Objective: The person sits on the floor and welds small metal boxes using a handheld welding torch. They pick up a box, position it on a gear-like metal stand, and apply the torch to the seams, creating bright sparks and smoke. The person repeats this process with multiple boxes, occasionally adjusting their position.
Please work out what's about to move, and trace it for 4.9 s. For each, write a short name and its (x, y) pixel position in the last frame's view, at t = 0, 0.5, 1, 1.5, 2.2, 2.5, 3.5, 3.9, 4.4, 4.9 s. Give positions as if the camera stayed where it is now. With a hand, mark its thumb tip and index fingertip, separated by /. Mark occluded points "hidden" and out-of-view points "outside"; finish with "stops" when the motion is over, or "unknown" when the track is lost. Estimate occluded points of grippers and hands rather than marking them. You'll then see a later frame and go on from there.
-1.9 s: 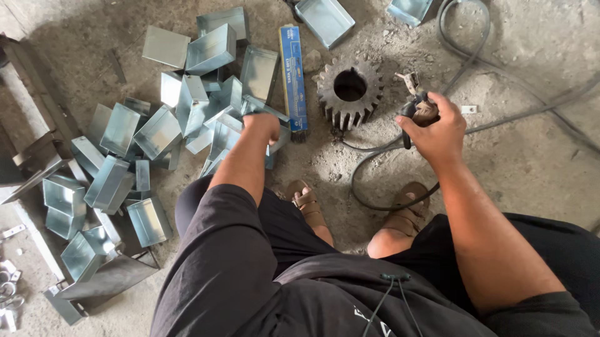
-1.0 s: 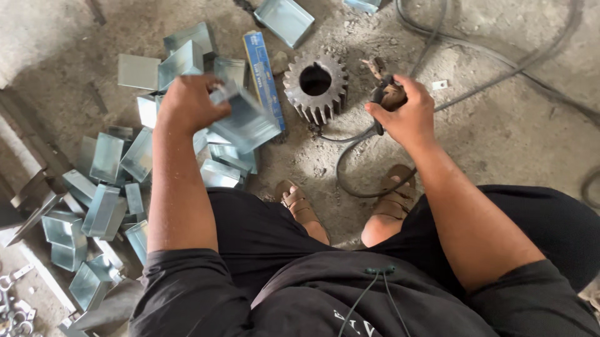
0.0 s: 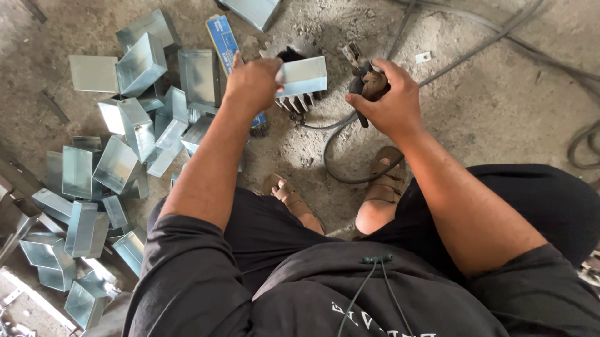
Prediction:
welding torch (electrode holder): (367, 81) (358, 87) (356, 86) (356, 85) (382, 74) (381, 76) (362, 84) (362, 84) (369, 79) (373, 75)
small galvanized metal box: (299, 77) (294, 67) (296, 66) (299, 66) (280, 52) (298, 80) (302, 69) (305, 71) (303, 69) (290, 64)
left hand: (278, 89)/(278, 67) (272, 74)/(268, 60) (274, 73)/(272, 53) (274, 70)/(273, 58) (279, 90)/(284, 74) (283, 79)/(277, 61) (278, 79)/(280, 48) (276, 75)/(282, 51) (284, 77)/(279, 52) (268, 84)/(272, 59)
right hand: (347, 99)/(375, 63) (341, 108)/(362, 72) (337, 107)/(359, 69) (343, 106)/(354, 71) (377, 71)/(380, 67) (374, 75)/(382, 64) (347, 111)/(371, 65) (348, 110)/(370, 66) (350, 100)/(376, 62) (355, 99)/(386, 57)

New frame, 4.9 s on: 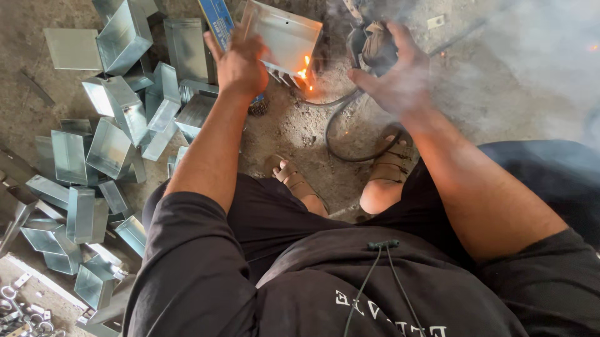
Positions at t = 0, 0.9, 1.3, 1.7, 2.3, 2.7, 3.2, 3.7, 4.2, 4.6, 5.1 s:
welding torch (electrode holder): (371, 45) (369, 51) (360, 60) (361, 60) (364, 60) (370, 52) (373, 52) (360, 58) (354, 57) stops
small galvanized metal box: (280, 36) (292, 42) (291, 36) (292, 33) (291, 30) (290, 27) (283, 44) (293, 42) stops
left hand: (257, 60)/(261, 32) (279, 46)/(283, 15) (269, 40)/(269, 15) (269, 39)/(270, 15) (265, 36)/(265, 18) (276, 33)/(264, 11) (258, 49)/(264, 39) (266, 48)/(275, 27) (271, 46)/(272, 31) (264, 44)/(275, 33) (277, 53)/(273, 3)
right hand: (352, 73)/(385, 23) (349, 80)/(380, 28) (346, 90)/(368, 40) (348, 91)/(368, 41) (353, 87)/(373, 47) (350, 79)/(381, 31) (354, 82)/(384, 36) (342, 88)/(368, 38) (336, 88)/(360, 39) (340, 88)/(363, 43) (339, 85)/(366, 34)

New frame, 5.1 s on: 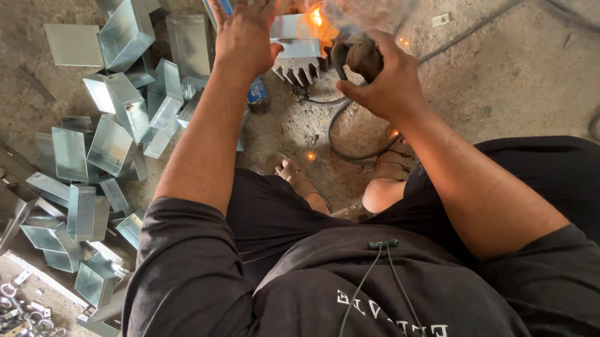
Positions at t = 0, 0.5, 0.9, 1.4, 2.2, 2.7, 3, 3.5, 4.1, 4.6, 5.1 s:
welding torch (electrode holder): (359, 54) (362, 57) (365, 49) (365, 40) (371, 24) (371, 27) (369, 25) (370, 27) (372, 28) (373, 28) (362, 40)
small galvanized metal box: (294, 36) (297, 38) (294, 41) (290, 44) outside hidden hidden hidden hidden hidden hidden
small galvanized metal box: (188, 110) (188, 110) (188, 110) (188, 110) (188, 110) (188, 110) (190, 138) (203, 104) (234, 43) (258, 7) (282, 0)
left hand: (277, 50)/outside (273, 51)/outside (276, 49)/outside (265, 45)/(274, 34) outside (234, 102)/(220, 102) (240, 126)/(223, 121) (238, 82)/(230, 76) (310, 38)/(294, 29) (258, 27)/(255, 1) (268, 33)/(259, 8)
right hand: (340, 85)/(369, 33) (343, 85)/(365, 42) (342, 76)/(376, 30) (344, 66)/(380, 19) (350, 48)/(387, 8) (351, 51)/(385, 10) (350, 50)/(383, 8) (353, 51)/(385, 7) (354, 52)/(389, 6) (353, 52)/(388, 6) (346, 69)/(370, 21)

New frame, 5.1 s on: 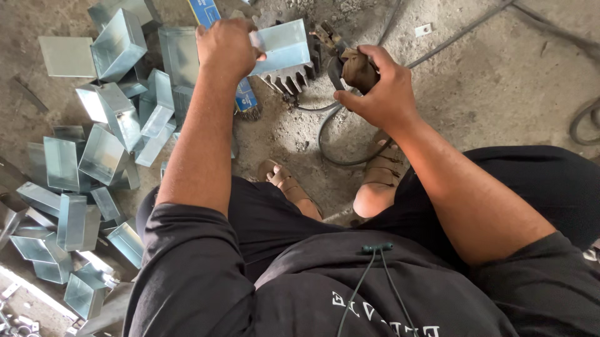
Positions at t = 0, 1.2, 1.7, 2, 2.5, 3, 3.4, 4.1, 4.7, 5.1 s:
welding torch (electrode holder): (352, 67) (357, 63) (352, 69) (363, 76) (360, 52) (357, 53) (357, 61) (347, 62) (345, 65) (349, 56)
small galvanized metal box: (280, 48) (287, 48) (287, 47) (281, 31) (270, 4) (301, 5) (297, 43) (278, 46) (284, 42) (283, 46)
left hand: (262, 57)/(254, 33) (268, 56)/(254, 29) (265, 60)/(256, 36) (267, 55)/(254, 28) (279, 58)/(268, 41) (272, 43)/(261, 15) (261, 60)/(265, 39) (270, 63)/(274, 44) (274, 61)/(271, 50) (274, 63)/(265, 44)
right hand: (338, 93)/(360, 50) (336, 87)/(361, 43) (337, 95)/(359, 51) (345, 95)/(364, 61) (343, 75)/(366, 34) (340, 78)/(369, 36) (339, 82)/(365, 41) (332, 90)/(359, 48) (333, 88)/(351, 49) (334, 81)/(358, 38)

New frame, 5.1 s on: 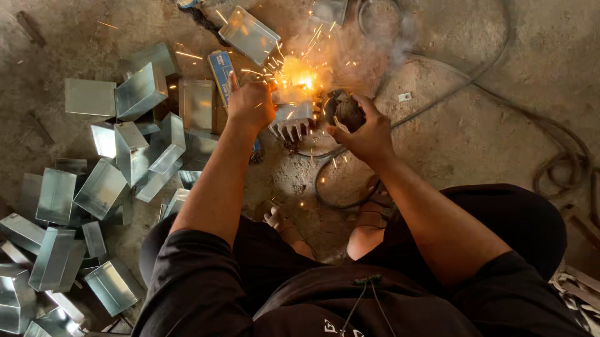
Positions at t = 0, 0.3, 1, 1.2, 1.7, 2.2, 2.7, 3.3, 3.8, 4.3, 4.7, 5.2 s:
small galvanized metal box: (292, 103) (286, 105) (274, 101) (269, 92) (283, 102) (283, 99) (283, 98) (283, 97) (285, 96) (269, 80) (277, 88) (289, 93)
left hand: (275, 109)/(268, 92) (266, 110)/(276, 90) (257, 106)/(245, 110) (251, 89)/(244, 70) (264, 105)/(265, 94) (264, 106)/(265, 90) (256, 89)/(268, 56) (264, 97)/(260, 79) (267, 102)/(265, 86) (270, 108)/(274, 106) (274, 100)/(270, 71) (262, 94)/(272, 84)
right hand: (328, 129)/(350, 95) (329, 127)/(353, 94) (329, 129)/(353, 96) (326, 131)/(349, 97) (326, 135)/(346, 102) (324, 137)/(341, 104) (325, 137)/(340, 105) (325, 131)/(342, 101) (325, 131)/(344, 98) (328, 129)/(349, 96) stops

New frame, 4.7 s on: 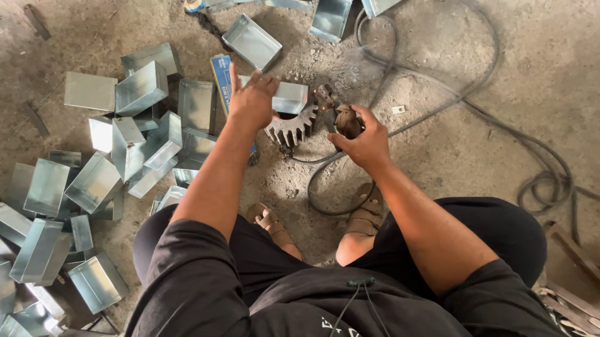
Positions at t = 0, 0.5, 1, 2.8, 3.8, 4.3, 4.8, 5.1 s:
welding torch (electrode holder): (343, 120) (345, 118) (340, 116) (348, 109) (349, 106) (348, 106) (344, 105) (340, 108)
small galvanized metal box: (283, 96) (295, 102) (298, 103) (295, 105) outside hidden hidden hidden
left hand: (279, 108)/(278, 79) (269, 100)/(279, 92) (275, 98)/(281, 94) (275, 100)/(278, 97) outside (242, 173)/(233, 168) (189, 137)/(179, 138) (185, 147)/(174, 143)
right hand: (330, 136)/(351, 107) (331, 133)/(355, 105) (325, 134)/(350, 104) (333, 120)/(359, 94) (335, 119)/(361, 97) (335, 119)/(359, 95) (333, 120)/(355, 95) (328, 123)/(349, 97)

